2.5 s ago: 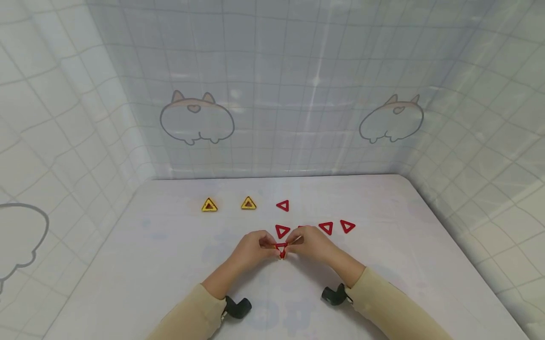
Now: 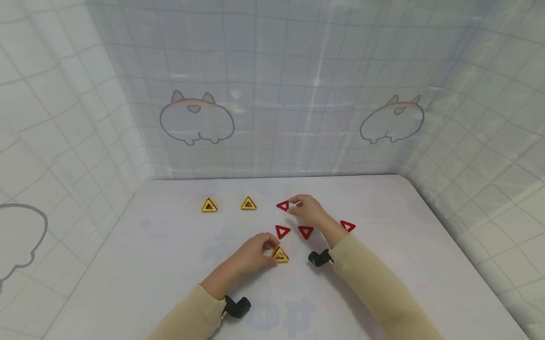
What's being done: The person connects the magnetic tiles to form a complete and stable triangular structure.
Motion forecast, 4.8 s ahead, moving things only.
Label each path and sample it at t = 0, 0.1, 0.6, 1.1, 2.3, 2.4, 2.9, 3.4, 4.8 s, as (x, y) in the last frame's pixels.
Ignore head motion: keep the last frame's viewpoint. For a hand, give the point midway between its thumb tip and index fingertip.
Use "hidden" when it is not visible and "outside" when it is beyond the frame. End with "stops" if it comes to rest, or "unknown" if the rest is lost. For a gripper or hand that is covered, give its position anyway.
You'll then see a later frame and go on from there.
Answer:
red triangular magnetic tile: (284, 205) (284, 205) (284, 205) (286, 207) (294, 211) (296, 212) (296, 223) (293, 236) (286, 251)
right hand: (281, 207) (280, 206) (279, 206) (279, 210) (287, 212) (288, 213) (289, 226) (287, 240) (280, 254)

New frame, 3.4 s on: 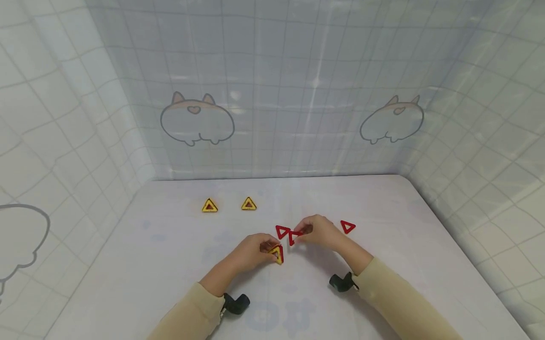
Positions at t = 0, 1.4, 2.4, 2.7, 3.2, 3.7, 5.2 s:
red and yellow magnetic tile assembly: (277, 254) (277, 253) (277, 254) (278, 254) (278, 254) (278, 254) (295, 204)
red triangular magnetic tile: (293, 236) (286, 251) (281, 250) (281, 250) (281, 251) hidden hidden
left hand: (271, 255) (271, 256) (268, 257) (268, 256) (266, 257) (262, 258) (277, 237)
right hand: (287, 240) (280, 254) (273, 254) (273, 254) (273, 253) (269, 253) (288, 200)

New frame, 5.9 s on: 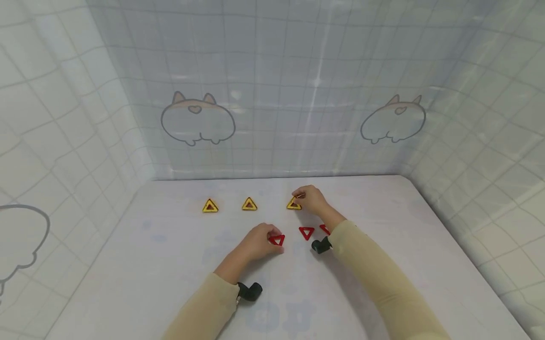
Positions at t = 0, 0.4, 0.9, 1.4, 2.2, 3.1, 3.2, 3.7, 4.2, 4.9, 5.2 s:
red triangular magnetic tile: (278, 240) (277, 239) (271, 242) (266, 247) (262, 250) (261, 251) (261, 251) (263, 253) (270, 254) (276, 251) (278, 251)
red triangular magnetic tile: (348, 227) (348, 227) (348, 227) (348, 227) (344, 229) (342, 232) (342, 234) (340, 242) (314, 250) (294, 250) (291, 249)
left hand: (275, 245) (274, 245) (270, 248) (263, 252) (259, 256) (258, 255) (257, 255) (259, 258) (266, 260) (273, 258) (274, 257)
right hand: (286, 199) (293, 200) (320, 213) (336, 225) (338, 233) (334, 235) (334, 237) (330, 247) (305, 254) (285, 254) (282, 254)

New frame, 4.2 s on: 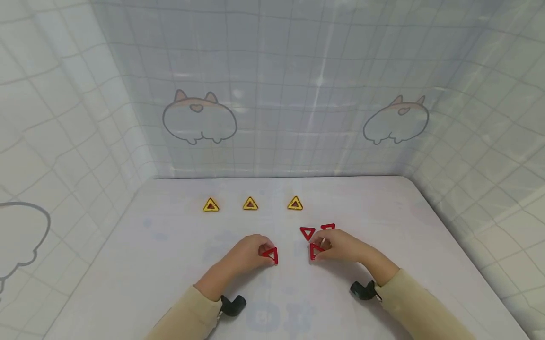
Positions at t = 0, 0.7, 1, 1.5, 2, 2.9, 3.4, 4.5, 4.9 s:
red triangular magnetic tile: (271, 254) (277, 251) (278, 251) stops
red triangular magnetic tile: (315, 250) (295, 250) (292, 250) stops
red triangular magnetic tile: (328, 227) (328, 227) (328, 227) (328, 227) (328, 227) (328, 227) (328, 229) (327, 246) (311, 249)
right hand: (306, 255) (285, 254) (282, 254) (282, 253) (282, 251) (317, 231) (321, 233) (319, 250) (303, 254)

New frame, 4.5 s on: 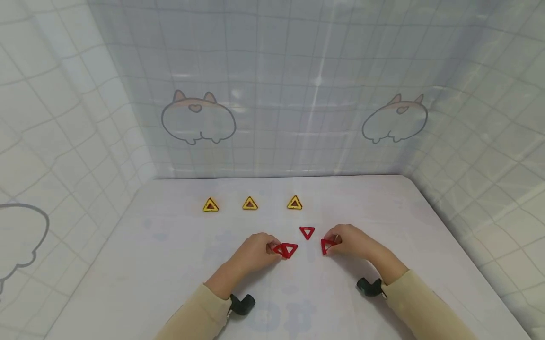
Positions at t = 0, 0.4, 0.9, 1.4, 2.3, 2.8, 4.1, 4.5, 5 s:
red triangular magnetic tile: (327, 246) (311, 248) (302, 248) (301, 248) (295, 245) (293, 246) (292, 245) (291, 249) hidden
left hand: (273, 256) (274, 256) (274, 255) (276, 256) (276, 251) (277, 249) stops
right hand: (319, 249) (302, 254) (293, 254) (292, 255) (289, 250) (286, 249) (297, 233) stops

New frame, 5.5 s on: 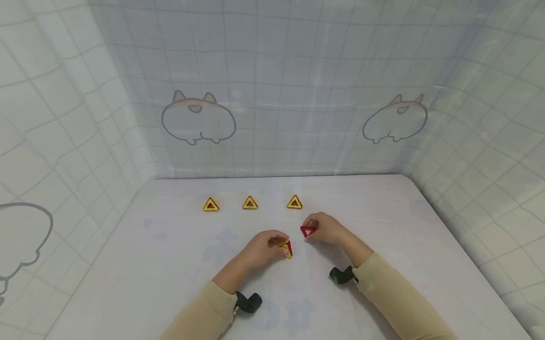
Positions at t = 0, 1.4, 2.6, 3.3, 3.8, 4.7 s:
red triangular magnetic tile: (307, 230) (298, 245) (290, 247) (287, 248) stops
left hand: (281, 248) (280, 249) (278, 248) (277, 249) (276, 249) (253, 244)
right hand: (297, 236) (291, 250) (283, 249) (281, 250) (280, 250) (275, 248)

